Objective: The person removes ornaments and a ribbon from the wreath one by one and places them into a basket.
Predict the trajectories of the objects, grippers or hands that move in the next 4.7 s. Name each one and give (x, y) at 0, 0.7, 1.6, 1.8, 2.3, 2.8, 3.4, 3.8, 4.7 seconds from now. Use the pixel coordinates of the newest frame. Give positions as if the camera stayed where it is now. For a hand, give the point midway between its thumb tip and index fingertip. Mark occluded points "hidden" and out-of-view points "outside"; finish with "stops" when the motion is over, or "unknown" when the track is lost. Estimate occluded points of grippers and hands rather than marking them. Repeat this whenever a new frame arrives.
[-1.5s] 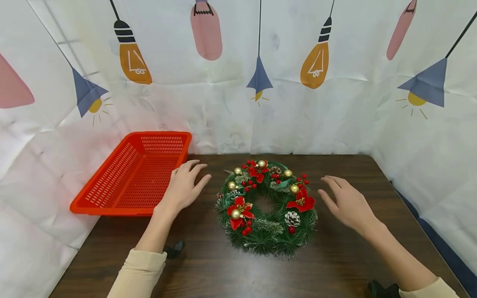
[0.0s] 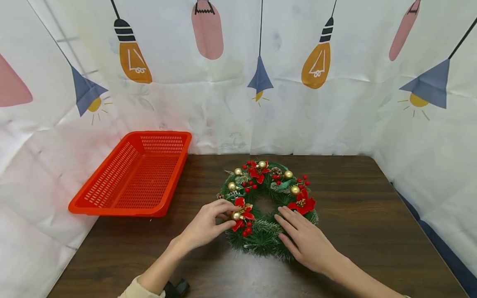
small gold ball ornament: (236, 216) (236, 217) (235, 229) (236, 232) (244, 236) (242, 224) (230, 211) (216, 199) (186, 183)
left hand: (231, 219) (232, 221) (230, 233) (232, 237) (239, 242) (238, 229) (225, 214) (211, 203) (179, 184)
right hand: (270, 229) (274, 229) (277, 228) (277, 228) (277, 228) (278, 229) (279, 229) (282, 227) (278, 222)

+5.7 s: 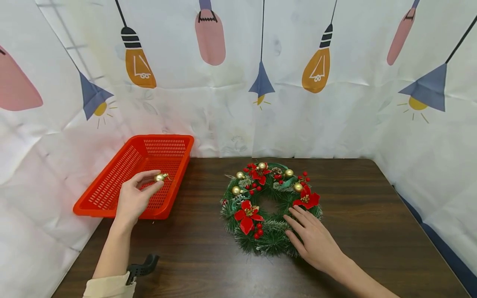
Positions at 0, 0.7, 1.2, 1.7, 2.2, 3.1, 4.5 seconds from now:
small gold ball ornament: (160, 178) (149, 178) (152, 198) stops
left hand: (151, 178) (140, 178) (144, 179) (164, 177) (188, 180) (221, 190) (231, 192)

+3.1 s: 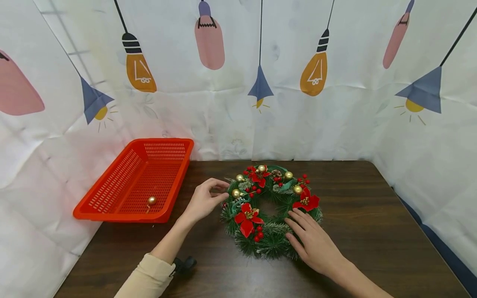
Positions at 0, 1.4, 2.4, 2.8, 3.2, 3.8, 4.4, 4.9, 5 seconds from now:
small gold ball ornament: (236, 193) (236, 193) (242, 187) (244, 184) (244, 182) (244, 181) (246, 182) (250, 180) (250, 180)
left hand: (221, 192) (231, 194) (239, 189) (239, 187) (240, 184) (240, 182) (242, 185) (246, 182) (247, 182)

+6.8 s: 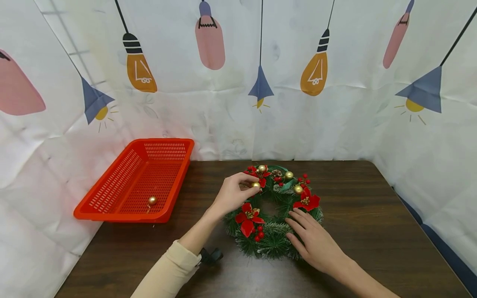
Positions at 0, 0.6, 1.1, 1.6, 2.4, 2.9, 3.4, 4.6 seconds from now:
small gold ball ornament: (256, 185) (242, 184) (227, 180) (209, 176) (177, 175) (163, 177) hidden hidden
left hand: (252, 186) (237, 184) (221, 180) (203, 176) (169, 173) (155, 176) (153, 175) (224, 176)

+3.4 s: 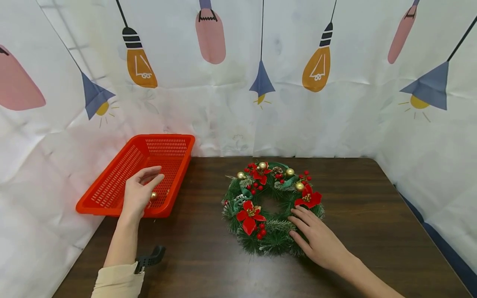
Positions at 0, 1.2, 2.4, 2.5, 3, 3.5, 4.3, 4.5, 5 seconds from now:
small gold ball ornament: (241, 175) (241, 175) (241, 173) (241, 173) (243, 172) (248, 174) (253, 174) (251, 173) (239, 171)
left hand: (153, 172) (225, 173) (235, 175) (235, 174) (238, 174) (243, 176) (249, 176) (247, 174) (233, 171)

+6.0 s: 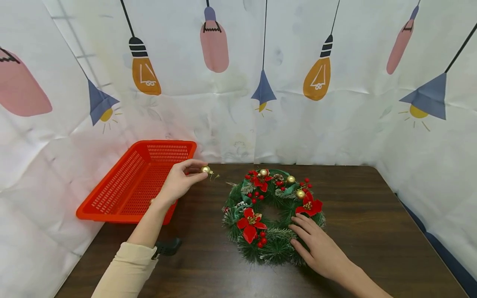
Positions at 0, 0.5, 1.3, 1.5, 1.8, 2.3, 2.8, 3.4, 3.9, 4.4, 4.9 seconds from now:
small gold ball ornament: (206, 170) (186, 171) (160, 181) (158, 205) stops
green Christmas wreath: (274, 217) (274, 217) (274, 217) (274, 217) (273, 217) (269, 236) (269, 230) stops
left hand: (199, 170) (176, 168) (151, 176) (150, 177) (151, 175) (160, 172) (176, 175) (202, 187) (216, 198) (223, 206) (226, 212)
right hand: (283, 237) (286, 241) (287, 241) (287, 241) (288, 241) (302, 238) (300, 203) (293, 207) (281, 234) (281, 238) (279, 241)

